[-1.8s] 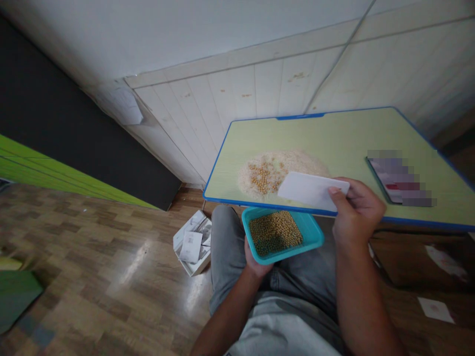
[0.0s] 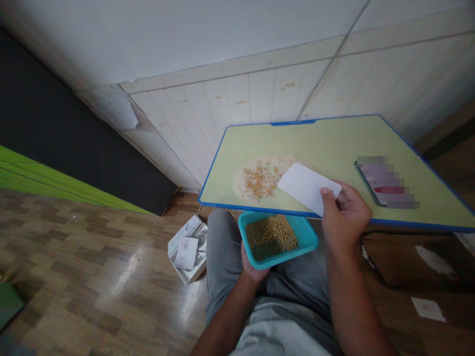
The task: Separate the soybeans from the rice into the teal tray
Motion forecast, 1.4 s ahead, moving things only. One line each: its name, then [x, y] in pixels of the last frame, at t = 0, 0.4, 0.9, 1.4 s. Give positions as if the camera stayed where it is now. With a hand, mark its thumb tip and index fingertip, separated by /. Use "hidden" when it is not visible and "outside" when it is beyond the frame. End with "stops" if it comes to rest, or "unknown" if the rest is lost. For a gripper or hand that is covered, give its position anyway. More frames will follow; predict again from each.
white card: [309, 188] [301, 191] [298, 191] [296, 193]
right hand: [320, 187]/[323, 184] [313, 188]/[315, 186] [311, 189]/[312, 186] [308, 190]/[310, 188]

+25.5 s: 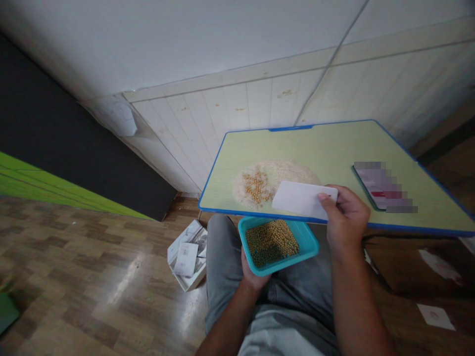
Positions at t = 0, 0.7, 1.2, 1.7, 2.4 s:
white card: [304, 200] [295, 190] [294, 193] stops
right hand: [316, 193]/[319, 193] [306, 191]/[306, 188] stops

